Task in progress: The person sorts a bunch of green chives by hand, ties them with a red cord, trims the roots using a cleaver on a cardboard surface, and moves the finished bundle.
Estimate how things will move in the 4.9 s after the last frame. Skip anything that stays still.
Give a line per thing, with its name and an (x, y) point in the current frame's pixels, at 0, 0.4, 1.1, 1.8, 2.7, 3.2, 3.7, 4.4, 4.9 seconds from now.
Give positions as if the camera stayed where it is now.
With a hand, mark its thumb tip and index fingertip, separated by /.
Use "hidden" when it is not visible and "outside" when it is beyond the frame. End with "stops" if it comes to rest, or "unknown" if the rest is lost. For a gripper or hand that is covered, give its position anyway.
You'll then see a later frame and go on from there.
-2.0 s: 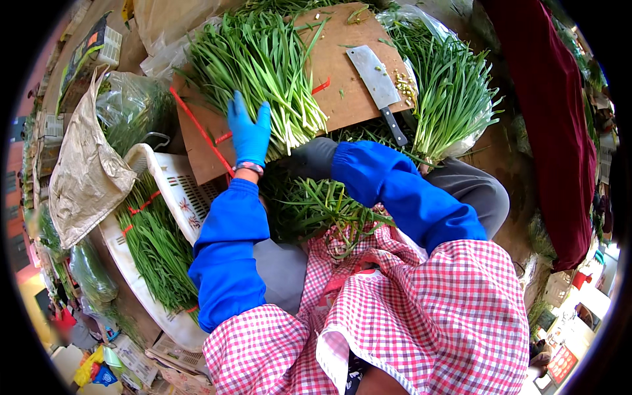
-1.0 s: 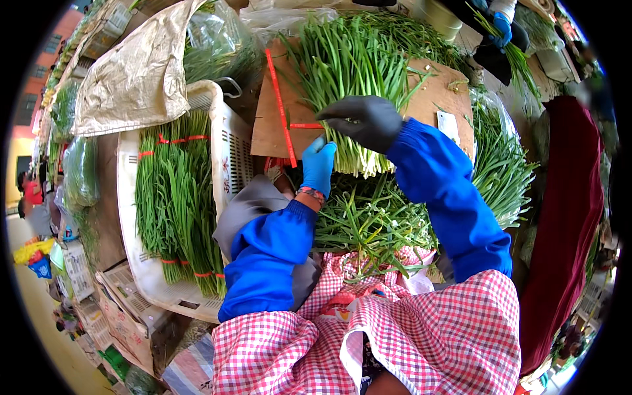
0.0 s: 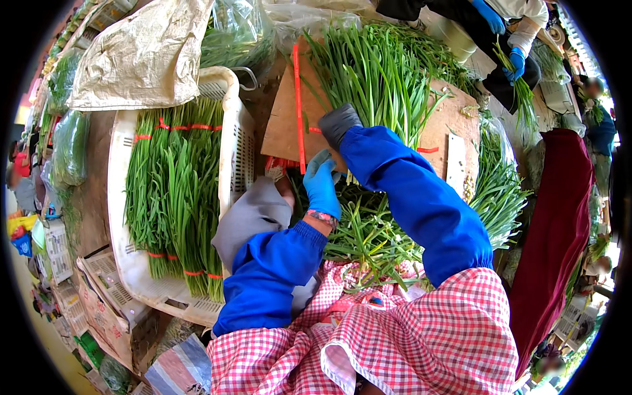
large bunch of green chives: (375, 91) (375, 88) (377, 91) (369, 106) (360, 105) (353, 102) (361, 107) (373, 109) (374, 109)
red tying cord: (315, 130) (315, 130) (320, 128) (417, 149) (378, 136) (352, 140) (387, 139) (413, 164) (413, 164)
left hand: (327, 162)/(325, 151) (320, 157)/(314, 148) (329, 139)/(328, 127) (320, 124)/(320, 134) (319, 113)/(315, 121) (298, 111)/(292, 117) (325, 115)/(325, 127) (368, 147)/(336, 110) (365, 145)/(337, 110)
right hand: (335, 128)/(336, 127) (331, 127)/(331, 127) (335, 132)/(331, 124) (421, 157)/(419, 149) (380, 146)/(375, 145) (340, 148)/(339, 143) (368, 145)/(368, 142) (385, 169)/(402, 161) (375, 169)/(393, 157)

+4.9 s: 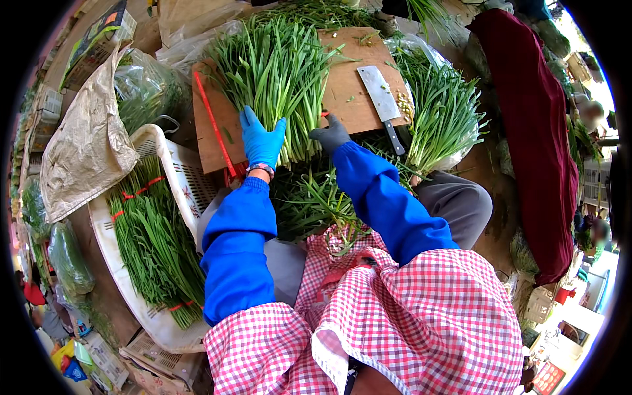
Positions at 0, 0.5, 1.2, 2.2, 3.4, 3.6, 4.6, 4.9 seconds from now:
large bunch of green chives: (279, 87) (274, 83) (279, 67) (282, 82) (277, 82) (276, 85) (278, 86) (281, 91)
red tying cord: (324, 115) (324, 115) (324, 115) (324, 115) (256, 114) (253, 116) (232, 126) (232, 126)
left hand: (282, 120)/(244, 106) (281, 120)/(242, 108) (284, 126)/(248, 104) (286, 124)/(251, 102) (266, 130)/(251, 119) (270, 130)/(253, 118) (239, 128)/(244, 132) (237, 130)/(242, 135)
right hand: (305, 135)/(320, 117) (307, 134)/(323, 116) (283, 129)/(300, 111) (433, 140)/(446, 136) (283, 123)/(284, 92) (287, 121)/(287, 89) (275, 121)/(267, 91) (353, 126)/(347, 121)

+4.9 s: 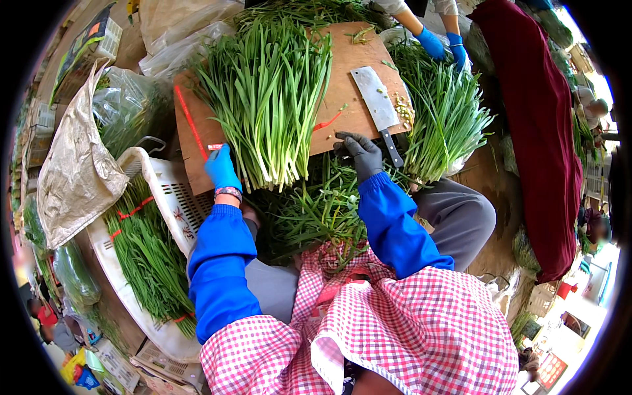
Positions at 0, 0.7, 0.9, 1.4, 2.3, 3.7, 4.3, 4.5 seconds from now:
large bunch of green chives: (270, 104) (270, 104) (265, 98) (250, 103) (284, 95) (346, 100) stops
red tying cord: (215, 147) (320, 119) (320, 120) (234, 144) (210, 159) (255, 105) (283, 139) (284, 149)
left hand: (224, 145)/(230, 150) (222, 144)/(227, 152) (224, 145)/(227, 149) (211, 139)/(207, 148) (219, 149)/(219, 153) (256, 111)/(258, 115) (256, 115)/(255, 119) (260, 132)/(258, 133)
right hand: (347, 138)/(340, 131) (316, 132)/(312, 128) (316, 132)/(313, 132) (245, 150)/(245, 151) (242, 181)/(239, 177) (264, 107)/(265, 105) (266, 116)/(271, 111) (266, 125)/(271, 120)

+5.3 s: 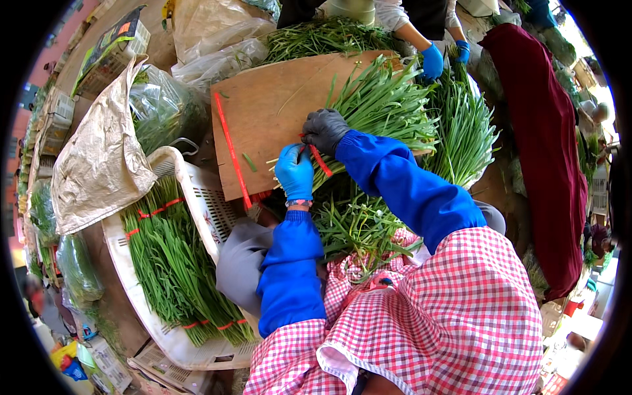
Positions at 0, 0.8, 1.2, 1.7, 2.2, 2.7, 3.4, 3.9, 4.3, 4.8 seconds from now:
large bunch of green chives: (370, 111) (379, 107) (377, 104) (368, 109) (356, 122) (357, 124) (361, 112) (355, 120) (361, 119) (353, 127)
red tying cord: (318, 158) (321, 162) (326, 168) (333, 176) (324, 171) (313, 165) (318, 167) (309, 164) (311, 165) (320, 175)
left hand: (306, 148)/(302, 146) (310, 149)/(309, 152) (327, 163)/(327, 161) (323, 150)/(326, 146) (306, 155)/(304, 154) (313, 154)/(310, 157) (332, 190)/(335, 181) (305, 154)/(300, 156) (295, 157)/(295, 159) (291, 140)/(291, 140)
right hand: (307, 141)/(307, 135) (303, 142)/(304, 139) (307, 148)/(306, 147) (264, 143)/(260, 137) (306, 184)/(319, 176) (320, 174)/(325, 174) (298, 156)/(293, 155) (322, 176)/(319, 168) (320, 161)/(319, 154) (352, 191)/(347, 181)

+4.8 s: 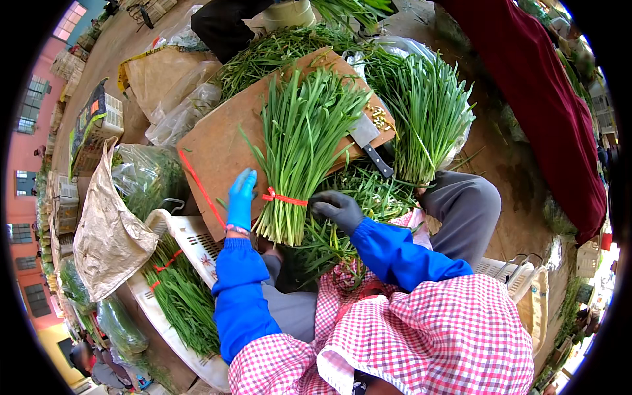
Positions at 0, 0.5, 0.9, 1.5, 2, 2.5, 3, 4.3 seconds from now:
large bunch of green chives: (301, 143) (274, 149) (154, 92) (171, 138) (242, 173) (245, 156) (241, 160) (236, 161)
red tying cord: (283, 198) (285, 212) (212, 167) (257, 165) (276, 151) hidden hidden hidden
cleaver with black handle: (362, 130) (362, 130) (362, 130) (362, 130) (355, 115) (356, 117) (351, 179) (320, 154)
left hand: (251, 173)/(254, 172) (265, 184)/(265, 196) (188, 139)/(178, 123) (235, 166)/(244, 161) (289, 200)/(277, 156) (296, 170)/(292, 125) (301, 162)/(292, 141) (300, 160)/(292, 147)
right hand: (317, 205)/(312, 196) (283, 192)/(286, 168) (220, 146)/(200, 87) (245, 147)/(230, 121) (366, 148)/(373, 120) (367, 161)/(373, 135) (345, 199)/(347, 177) (336, 209)/(336, 192)

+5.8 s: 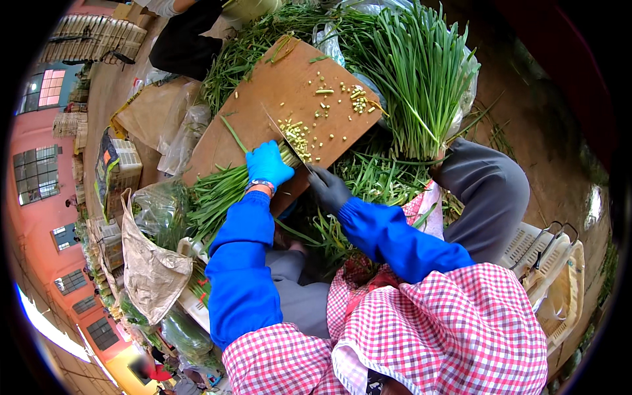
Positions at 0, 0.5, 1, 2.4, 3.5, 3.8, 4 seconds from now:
large bunch of green chives: (227, 188) (222, 194) (200, 331) (306, 283) (327, 277) stops
red tying cord: hidden hidden (207, 347) (305, 287) (334, 286) stops
cleaver with black handle: (288, 141) (320, 108) (317, 162) (302, 196) stops
left hand: (286, 166)/(275, 149) (283, 177)/(266, 148) (197, 337)/(139, 264) (299, 317)/(293, 281) (306, 309)/(296, 269) stops
right hand: (311, 178)/(308, 168) (348, 143)/(345, 119) (318, 200)/(307, 141) (304, 392)/outside (275, 353)/(274, 351) (286, 337)/(281, 333) (276, 335)/(272, 327)

